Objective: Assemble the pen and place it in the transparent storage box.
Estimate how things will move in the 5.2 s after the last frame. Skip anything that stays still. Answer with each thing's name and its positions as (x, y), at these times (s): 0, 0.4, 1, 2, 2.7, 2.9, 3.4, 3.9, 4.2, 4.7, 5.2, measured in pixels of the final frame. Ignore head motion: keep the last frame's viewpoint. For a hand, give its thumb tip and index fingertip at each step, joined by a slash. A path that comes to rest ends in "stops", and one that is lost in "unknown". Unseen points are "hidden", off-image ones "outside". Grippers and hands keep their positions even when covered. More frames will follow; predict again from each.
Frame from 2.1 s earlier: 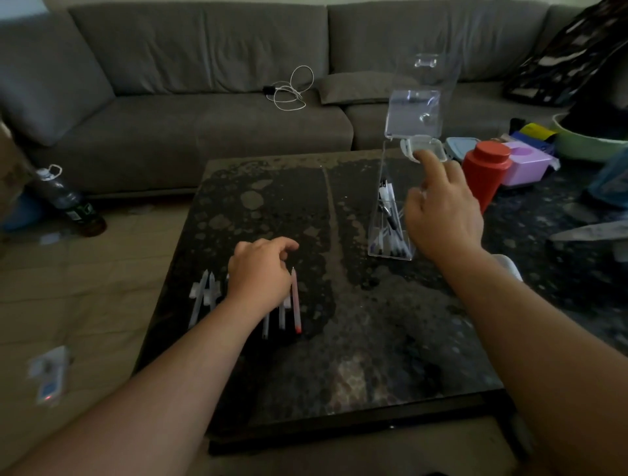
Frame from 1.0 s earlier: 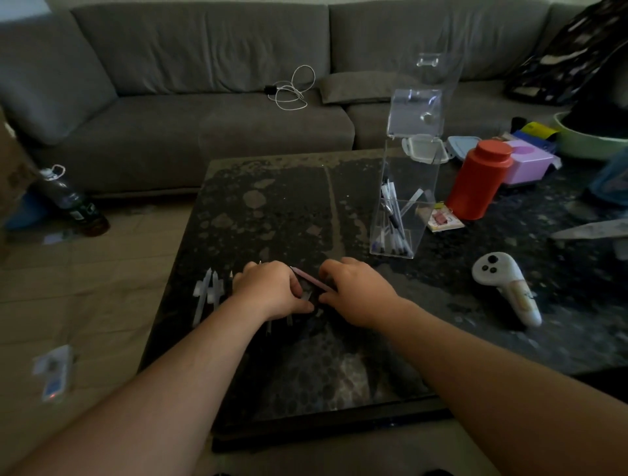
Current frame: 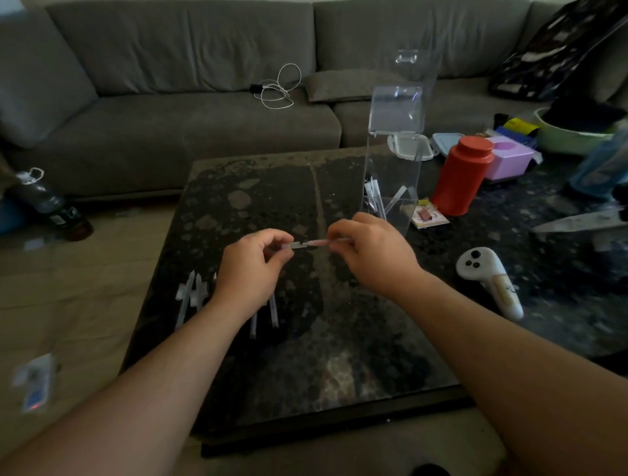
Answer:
pink pen: (332, 241) (329, 245) (325, 249) (377, 167) (382, 219) stops
translucent gray pen: (274, 309) (274, 309) (274, 309) (274, 309) (274, 309) (274, 309) (274, 309) (278, 284) (297, 278) (328, 269) (336, 265)
clear pen cap: (292, 245) (299, 247) (304, 249) (373, 136) hidden hidden hidden hidden hidden hidden hidden
clear pen cap: hidden hidden hidden hidden hidden hidden (263, 297) (264, 296) (271, 296) (274, 294) (278, 278)
left hand: (288, 247)/(293, 237) (292, 249)/(298, 238) (290, 250)/(298, 241) (309, 242)/(309, 242) (314, 252)/(314, 252) (310, 253)/(311, 253) (264, 281)/(264, 272) (262, 288)/(257, 283) (275, 294)/(261, 283) (284, 296)/(272, 286) (297, 280)/(285, 272)
right hand: (332, 242)/(328, 237) (327, 245)/(324, 240) (318, 247)/(315, 245) (370, 155)/(373, 114) (399, 168)/(397, 151) (390, 190)/(383, 184) (346, 213)/(335, 198) (275, 311)/(271, 308) (312, 291)/(314, 286) (330, 289)/(334, 275) (339, 276)/(342, 270)

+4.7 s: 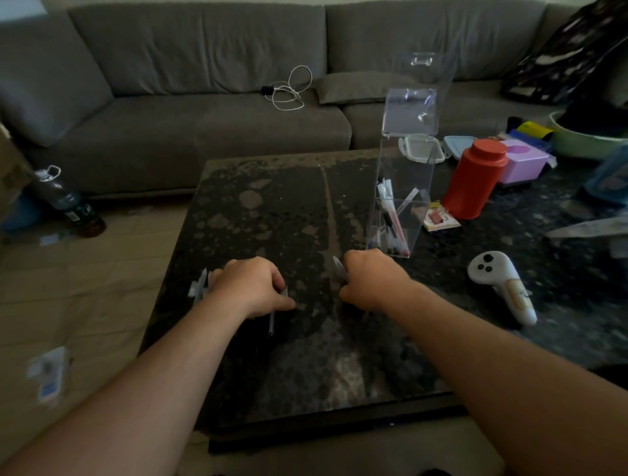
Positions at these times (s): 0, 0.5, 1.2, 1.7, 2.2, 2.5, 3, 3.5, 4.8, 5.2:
translucent gray pen: (342, 269) (351, 265) (349, 255) (345, 253) (336, 250) (337, 255) (337, 252) (416, 138) hidden hidden
black-grip pen: (272, 320) (272, 320) (272, 320) (272, 320) (272, 320) (272, 320) (272, 320) (272, 320) (272, 320) (304, 319)
clear pen cap: (285, 293) (289, 277) (296, 254) (302, 257) (307, 256) (313, 263) (321, 254) (450, 96) hidden hidden
left hand: (294, 295)/(283, 286) (308, 280)/(296, 271) (299, 254)/(298, 247) (303, 259)/(305, 251) (303, 253)/(306, 248) (303, 260)/(309, 257) (315, 255)/(318, 250) (314, 247)/(312, 239) (267, 285)/(265, 270) (278, 287)/(271, 265)
right hand: (341, 290)/(345, 276) (350, 277)/(353, 271) (343, 257)/(340, 252) (334, 256)/(330, 249) (333, 255)/(333, 253) (333, 257)/(332, 262) (335, 250)/(330, 254) (437, 107)/(447, 97) (281, 306)/(270, 289) (284, 305)/(301, 290)

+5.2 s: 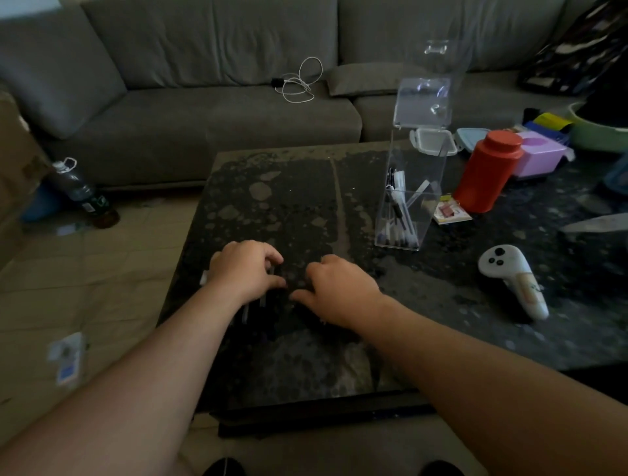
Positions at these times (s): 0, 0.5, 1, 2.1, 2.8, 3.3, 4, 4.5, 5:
black-grip pen: (315, 303) (347, 304) (366, 242) (348, 243) (342, 235) (348, 247) (417, 137) (438, 148) (399, 208)
dark pen cap: hidden (287, 276) (301, 252) (316, 247) (315, 238) (323, 248) (437, 97) (452, 107) hidden
left hand: (287, 277)/(281, 256) (288, 277)/(279, 277) (304, 257)/(300, 248) (312, 250)/(314, 242) (310, 238)/(319, 242) (321, 249)/(325, 252) (328, 245)/(332, 252) (333, 253)/(334, 268) (340, 256)/(343, 264)
right hand: (293, 295)/(309, 281) (337, 295)/(342, 275) (364, 247)/(362, 246) (339, 242)/(340, 241) (342, 238)/(341, 234) (347, 246)/(342, 242) (425, 115)/(428, 96) (441, 146)/(472, 80) (419, 198)/(402, 169)

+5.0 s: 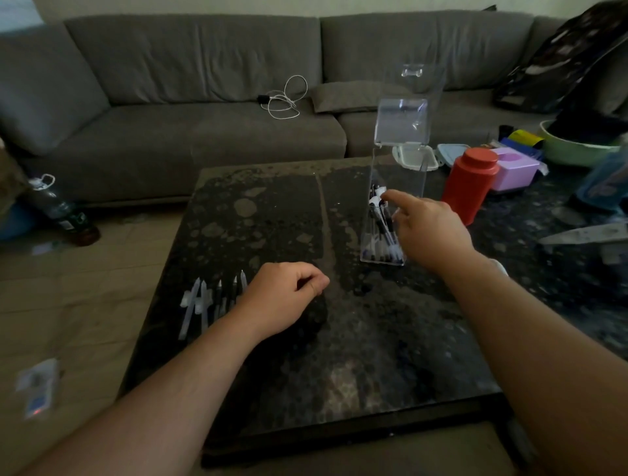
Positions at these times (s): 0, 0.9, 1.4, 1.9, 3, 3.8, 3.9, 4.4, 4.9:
translucent gray pen: (243, 283) (246, 298) (278, 290) (308, 298) (310, 270) (309, 267) (310, 267) (315, 265) (422, 156)
clear pen cap: hidden hidden hidden (253, 302) (277, 274) (294, 267) (295, 266) (303, 265) (444, 121)
left hand: (325, 274)/(328, 282) (248, 296)/(236, 290) (259, 308)/(240, 308) (263, 309)/(254, 296) (279, 278)/(280, 268) (291, 269)/(294, 268) (292, 267)/(296, 267) (307, 268)/(308, 264) (304, 263)/(307, 262)
right hand: (401, 215)/(384, 186) (252, 329)/(242, 314) (293, 304)/(291, 287) (319, 311)/(313, 286) (304, 269)/(305, 264) (301, 262)/(309, 262) (303, 261)/(309, 262) (308, 264)/(303, 261) (429, 136)/(439, 132)

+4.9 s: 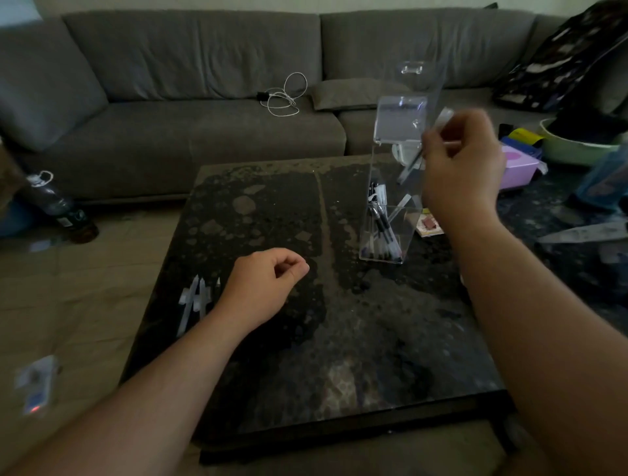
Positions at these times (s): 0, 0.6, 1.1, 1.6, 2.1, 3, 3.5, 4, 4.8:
black-grip pen: (214, 335) (214, 335) (214, 335) (221, 319) (287, 336) (343, 294) (352, 243) (342, 253) (321, 260)
dark pen cap: hidden hidden hidden hidden (250, 308) (282, 285) (290, 274) (290, 267) (299, 264)
left hand: (303, 261)/(305, 260) (310, 269)/(315, 269) (221, 288)/(221, 286) (226, 297)/(229, 291) (251, 303)/(241, 304) (287, 290)/(280, 288) (293, 277)/(291, 272) (283, 271)/(289, 262) (295, 265)/(300, 257)
right hand: (428, 134)/(438, 129) (404, 209)/(385, 185) (299, 270)/(285, 262) (238, 324)/(225, 307) (276, 314)/(281, 307) (334, 286)/(347, 289) (352, 241)/(354, 247) (344, 255)/(337, 245) (318, 262)/(312, 254)

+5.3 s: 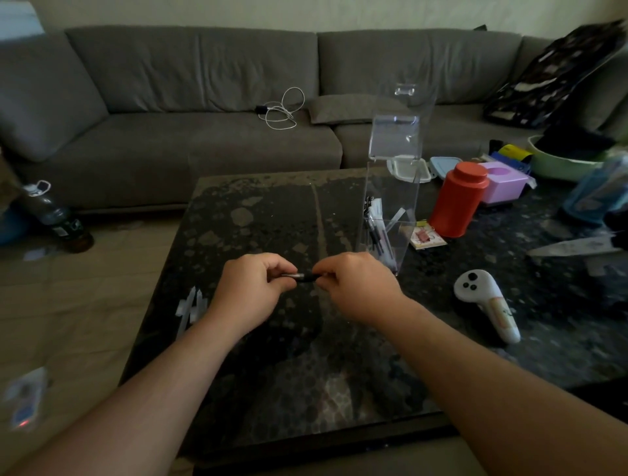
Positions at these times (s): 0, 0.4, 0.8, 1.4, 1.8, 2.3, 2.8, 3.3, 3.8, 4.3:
black-grip pen: (319, 277) (312, 281) (358, 208) (390, 228) (376, 236) hidden hidden hidden hidden hidden
black-grip pen: (211, 317) (211, 317) (211, 317) (211, 317) (211, 317) (211, 317) (223, 314) (277, 301) (315, 264) (312, 273)
dark pen cap: (296, 276) (297, 278) (356, 185) (392, 208) hidden hidden hidden hidden hidden hidden
dark pen cap: hidden hidden hidden hidden hidden hidden hidden (238, 301) (266, 279) (276, 277)
left hand: (293, 278)/(298, 270) (297, 280)/(297, 275) (296, 268)/(300, 263) (309, 276)/(314, 275) (311, 279)/(315, 279) (196, 298)/(213, 296) (218, 312)/(209, 289) (240, 313)/(249, 293) (267, 281)/(269, 278) (273, 277)/(276, 271)
right hand: (316, 278)/(307, 273) (309, 286)/(299, 284) (354, 204)/(347, 165) (391, 213)/(386, 192) (392, 225)/(388, 189) (279, 306)/(257, 275) (216, 352)/(210, 326) (280, 315)/(283, 296) (313, 265)/(307, 260) (309, 273)/(301, 266)

